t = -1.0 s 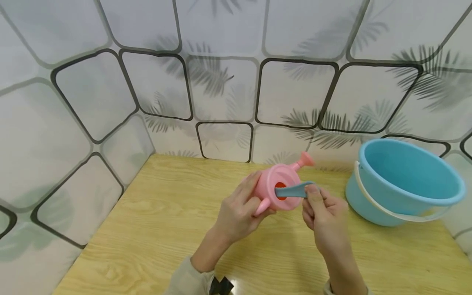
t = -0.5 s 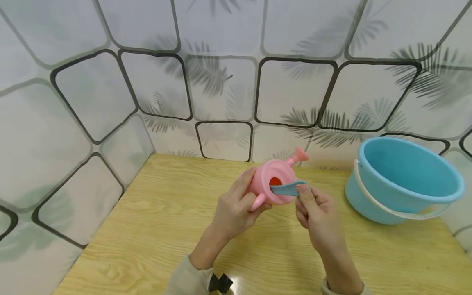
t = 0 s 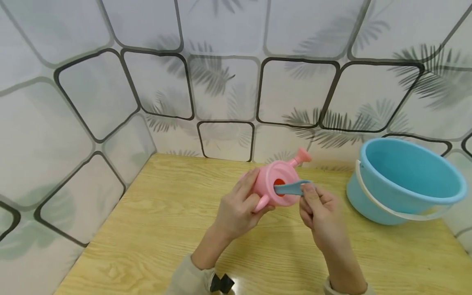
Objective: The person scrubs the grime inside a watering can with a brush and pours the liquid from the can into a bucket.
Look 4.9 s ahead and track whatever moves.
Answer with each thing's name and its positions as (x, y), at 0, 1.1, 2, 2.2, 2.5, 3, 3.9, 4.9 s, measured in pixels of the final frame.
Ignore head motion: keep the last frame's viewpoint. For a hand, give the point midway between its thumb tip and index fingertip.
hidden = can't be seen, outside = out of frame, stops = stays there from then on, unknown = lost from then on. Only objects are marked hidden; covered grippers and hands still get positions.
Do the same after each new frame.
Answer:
small blue brush: (292, 188) (297, 188) (294, 189) (297, 189) (292, 189) (293, 190) (302, 190) (301, 188)
right hand: (301, 191) (308, 191) (303, 192) (307, 192) (301, 190) (300, 191) (315, 191) (314, 188)

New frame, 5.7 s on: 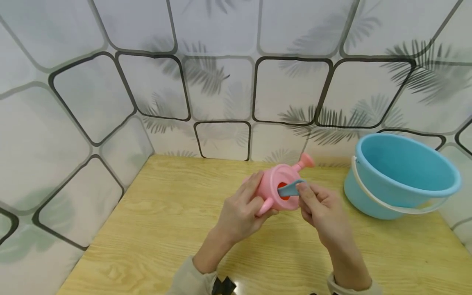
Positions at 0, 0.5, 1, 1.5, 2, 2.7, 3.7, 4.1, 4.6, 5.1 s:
pink watering can: (280, 187) (273, 186) (274, 185) (278, 191) (277, 191) (281, 195) (280, 200) (281, 201) (280, 198) (278, 197)
small blue brush: (291, 189) (291, 188) (293, 188) (293, 187) (284, 197) (295, 193) (288, 194) (287, 192) (290, 191) (283, 190)
left hand: (267, 210) (260, 209) (260, 209) (260, 214) (262, 213) (261, 216) (263, 218) (262, 219) (261, 216) (261, 214)
right hand: (297, 190) (303, 189) (307, 187) (301, 189) (281, 198) (302, 185) (293, 187) (291, 187) (297, 184) (284, 186)

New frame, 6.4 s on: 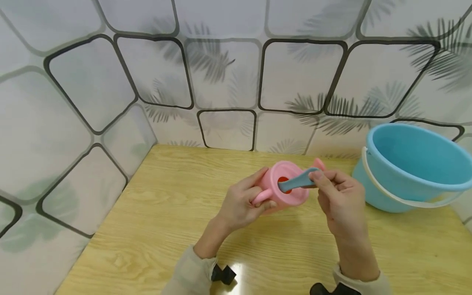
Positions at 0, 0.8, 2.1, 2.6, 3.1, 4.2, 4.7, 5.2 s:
right hand: (310, 176) (301, 180) (305, 180) (303, 180) (288, 181) (298, 187) (302, 179) (309, 172)

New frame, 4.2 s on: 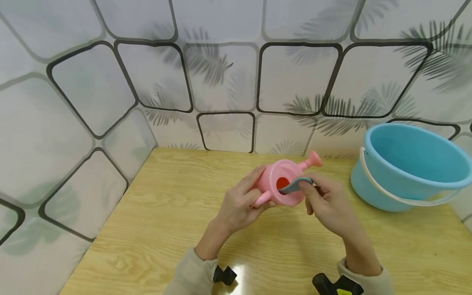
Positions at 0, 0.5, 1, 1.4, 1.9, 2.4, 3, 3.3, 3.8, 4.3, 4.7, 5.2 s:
right hand: (296, 187) (300, 179) (307, 172) (304, 175) (299, 177) (299, 178) (305, 174) (298, 180) (285, 190) (301, 185) stops

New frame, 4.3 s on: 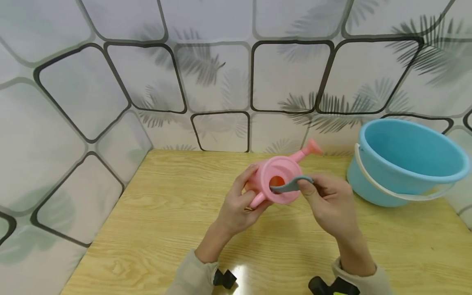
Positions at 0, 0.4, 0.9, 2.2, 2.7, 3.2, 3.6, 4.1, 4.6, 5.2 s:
pink watering can: (278, 179) (278, 178) (278, 177) (272, 171) (272, 171) (270, 170) (272, 171) (271, 172) (275, 174) (275, 175)
small blue brush: (291, 185) (292, 184) (291, 183) (282, 181) (282, 180) (279, 180) (282, 179) stops
right hand: (295, 184) (296, 182) (293, 182) (288, 178) (286, 178) (288, 183) (292, 182) (291, 183) (290, 182) (294, 180)

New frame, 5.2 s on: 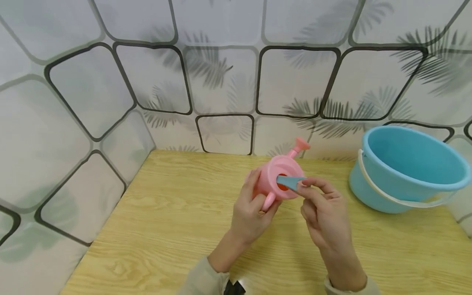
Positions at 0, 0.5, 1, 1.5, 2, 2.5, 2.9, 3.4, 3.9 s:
pink watering can: (281, 178) (278, 176) (286, 182) (288, 184) (288, 185) (289, 185) (291, 186) (287, 184) (283, 180)
small blue brush: (291, 182) (289, 182) (291, 186) (294, 189) (295, 191) (300, 191) (299, 192) (298, 189) (300, 188)
left hand: (272, 201) (270, 200) (276, 204) (278, 207) (276, 207) (277, 207) (278, 208) (275, 206) (272, 205)
right hand: (301, 183) (301, 184) (299, 186) (304, 190) (305, 192) (312, 194) (311, 193) (305, 184) (307, 184)

